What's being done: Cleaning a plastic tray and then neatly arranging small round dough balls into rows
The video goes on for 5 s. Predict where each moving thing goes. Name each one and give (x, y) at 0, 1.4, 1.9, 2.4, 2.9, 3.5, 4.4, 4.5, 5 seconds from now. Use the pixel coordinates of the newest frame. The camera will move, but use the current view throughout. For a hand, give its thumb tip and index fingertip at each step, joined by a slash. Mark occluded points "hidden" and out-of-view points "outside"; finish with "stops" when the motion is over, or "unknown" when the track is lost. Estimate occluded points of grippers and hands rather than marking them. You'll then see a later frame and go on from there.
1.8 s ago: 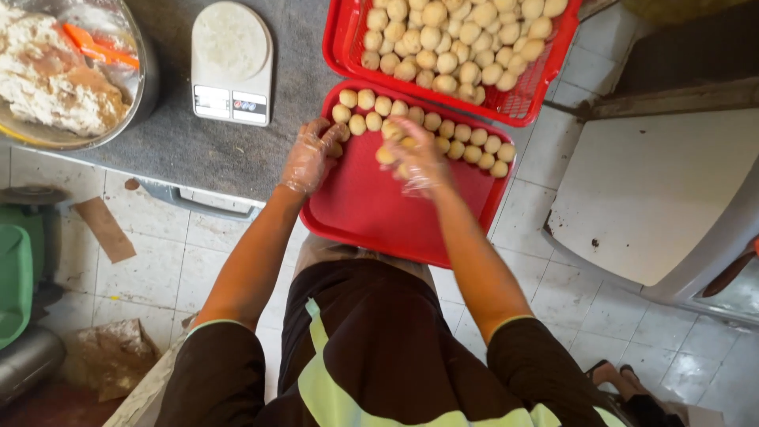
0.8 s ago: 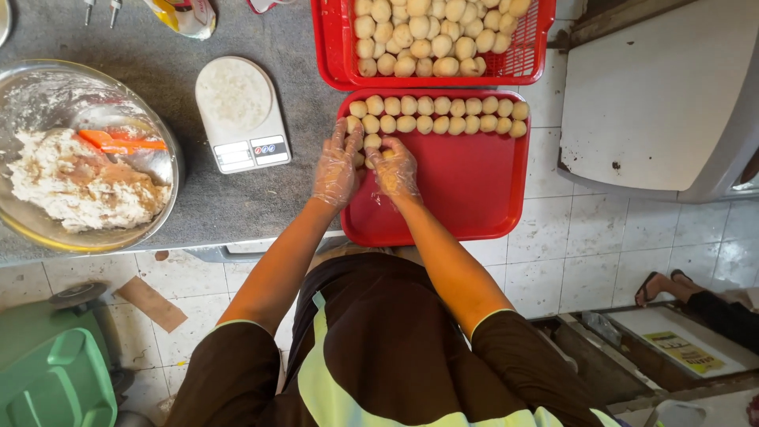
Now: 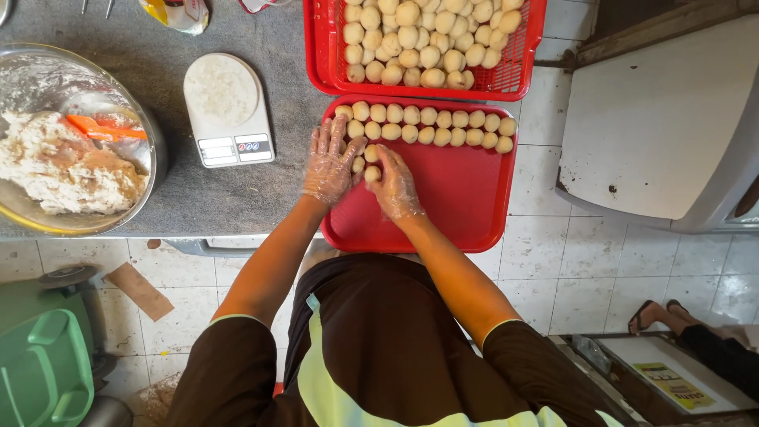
handful of dough balls: hidden (420, 124) (393, 156) hidden hidden hidden hidden hidden hidden
handful of dough balls: hidden hidden hidden hidden (427, 147) (411, 163) (411, 163) (413, 162) hidden
left hand: (361, 175)/(362, 140) (379, 174)/(380, 141) (388, 182)/(390, 140) (400, 165)/(395, 140) (399, 175)/(396, 139) (410, 173)/(413, 140) (411, 168)/(416, 136) (411, 159)/(415, 138) (415, 174)/(415, 139)
right hand: (368, 184)/(377, 147) (412, 126)/(415, 108) (388, 169)/(396, 149) (455, 92)/(450, 51) (413, 153)/(425, 134) (404, 168)/(411, 152) (405, 170)/(416, 154) (407, 170)/(414, 153) (441, 43)/(446, 4)

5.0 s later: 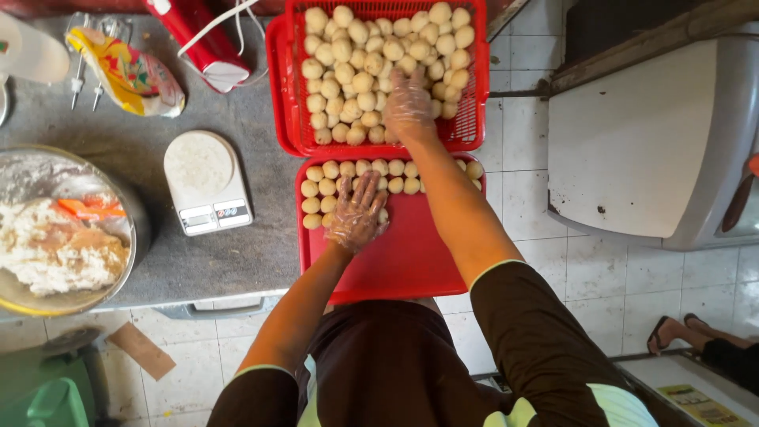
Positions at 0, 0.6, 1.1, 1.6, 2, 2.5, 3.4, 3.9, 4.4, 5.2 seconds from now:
handful of dough balls: hidden (402, 88) (401, 212) (398, 208) (398, 208) (398, 208) hidden hidden hidden hidden
handful of dough balls: hidden hidden hidden hidden hidden (428, 121) (418, 210) (418, 210) (418, 210) hidden
handful of dough balls: hidden hidden hidden hidden hidden hidden hidden (416, 129) (446, 196) (443, 198)
left hand: (387, 223)/(384, 190) (388, 225)/(387, 194) (384, 229)/(388, 193) (400, 225)/(399, 193) (404, 224)/(402, 191) (399, 224)/(400, 195) (421, 225)/(423, 194) (420, 228)/(421, 199) (418, 227)/(422, 197) (431, 225)/(438, 195)
right hand: (395, 104)/(396, 70) (397, 114)/(399, 83) (401, 224)/(400, 191) (403, 175)/(404, 158) (399, 134)/(400, 123) (409, 130)/(419, 115) (426, 154)/(435, 142) (411, 141)/(415, 116) (433, 203)/(443, 186) (441, 204)/(448, 193)

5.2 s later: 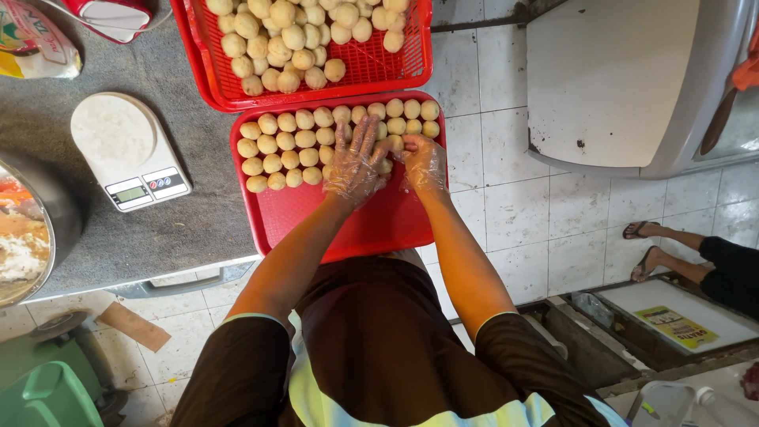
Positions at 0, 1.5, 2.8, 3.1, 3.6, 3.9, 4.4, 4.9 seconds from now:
handful of dough balls: hidden hidden hidden hidden (387, 50) (380, 50) (439, 152) (437, 153)
left hand: (385, 175)/(387, 141) (387, 176)/(395, 144) (428, 170)/(420, 137) (425, 162)/(421, 133) (425, 163)/(422, 128) (425, 163)/(422, 129) (430, 169)/(426, 132) (429, 167)/(438, 133)
right hand: (396, 152)/(402, 138) (401, 174)/(408, 151) (422, 158)/(421, 147) (392, 30)/(384, 5) (420, 56)/(390, 22) (387, 57)/(370, 37) (437, 165)/(449, 142) (430, 169)/(439, 139)

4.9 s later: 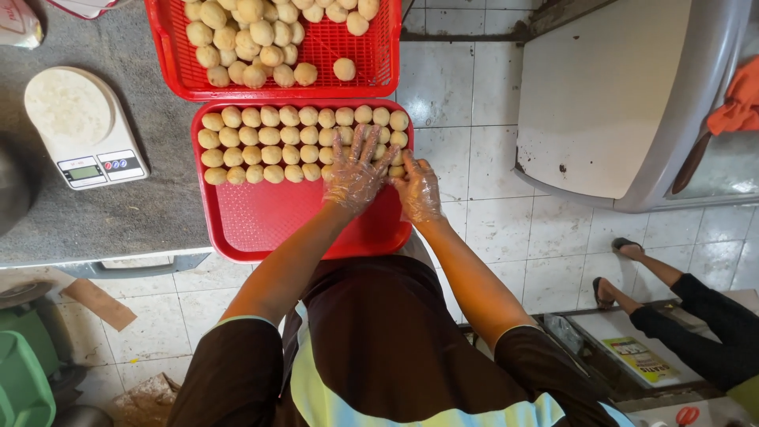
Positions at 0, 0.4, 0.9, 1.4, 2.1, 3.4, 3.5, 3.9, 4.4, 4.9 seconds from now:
double handful of dough balls: hidden hidden hidden hidden hidden (258, 34) (258, 52) (249, 202) (215, 216) (206, 222)
left hand: (388, 179)/(399, 146) (381, 183)/(390, 141) (335, 187)/(315, 161) (382, 178)/(376, 160) (324, 122)/(303, 91) (274, 53)/(280, 25) (278, 74)/(285, 36) (268, 206)/(269, 176) (229, 228)/(207, 203) (214, 236)/(223, 209)
right hand: (391, 180)/(402, 151) (392, 186)/(409, 148) (397, 195)/(406, 147) (386, 182)/(400, 153) (392, 149)/(412, 122) (284, 56)/(282, 7) (288, 68)/(288, 16) (268, 208)/(267, 169) (222, 228)/(229, 187) (236, 232)/(239, 192)

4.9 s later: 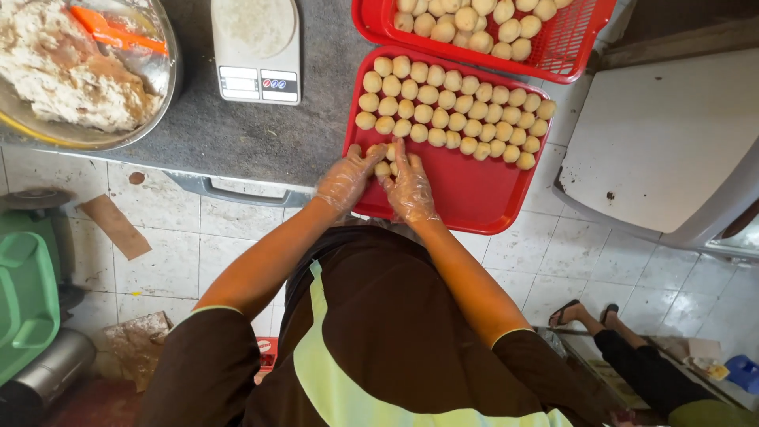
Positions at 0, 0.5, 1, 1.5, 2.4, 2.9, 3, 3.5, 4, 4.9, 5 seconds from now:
double handful of dough balls: (382, 161) (379, 153) (380, 153) (386, 152) (384, 150) (379, 148) (381, 145) (386, 153) stops
left hand: (365, 178)/(385, 153) (373, 136)/(366, 150) (370, 157)/(365, 137) (376, 168)/(385, 139) (414, 150)/(412, 154) (413, 157)/(414, 146) (413, 157)/(416, 140) (449, 13)/outside outside (454, 9)/outside (476, 16)/outside
right hand: (386, 179)/(401, 140) (379, 172)/(393, 137) (373, 169)/(390, 140) (396, 173)/(409, 141) (394, 180)/(410, 154) (418, 154)/(425, 149) (417, 156)/(424, 150) (482, 35)/(492, 16) outside (471, 7)/outside (479, 14)/outside

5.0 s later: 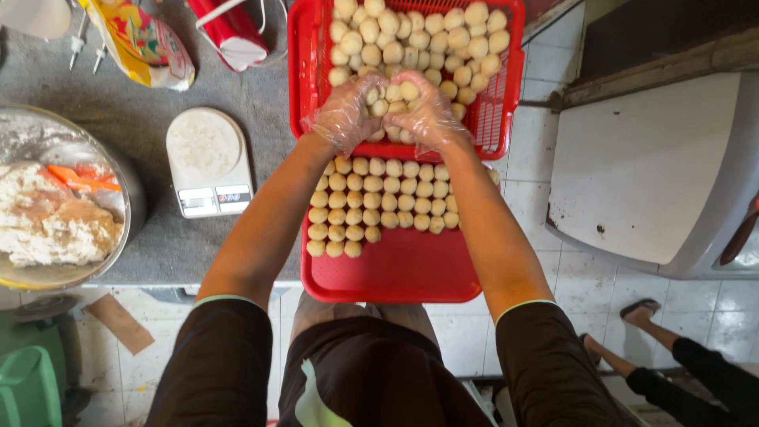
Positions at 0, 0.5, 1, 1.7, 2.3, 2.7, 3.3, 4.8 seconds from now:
double handful of dough balls: (393, 97) (395, 259) (401, 262) (388, 251) (393, 245) (394, 244) (395, 256) (426, 260)
left hand: (388, 123)/(388, 87) (396, 282)/(394, 247) (390, 278)/(391, 267) (376, 281)/(373, 269) (369, 276)/(373, 265) (373, 278)/(375, 266) (375, 283)/(376, 271) (439, 285)/(434, 249)
right hand: (388, 123)/(389, 85) (392, 276)/(406, 242) (393, 269)/(410, 247) (388, 252)/(398, 234) (403, 258)/(418, 235) (407, 244)/(418, 237) (400, 281)/(410, 267) (447, 259)/(450, 247)

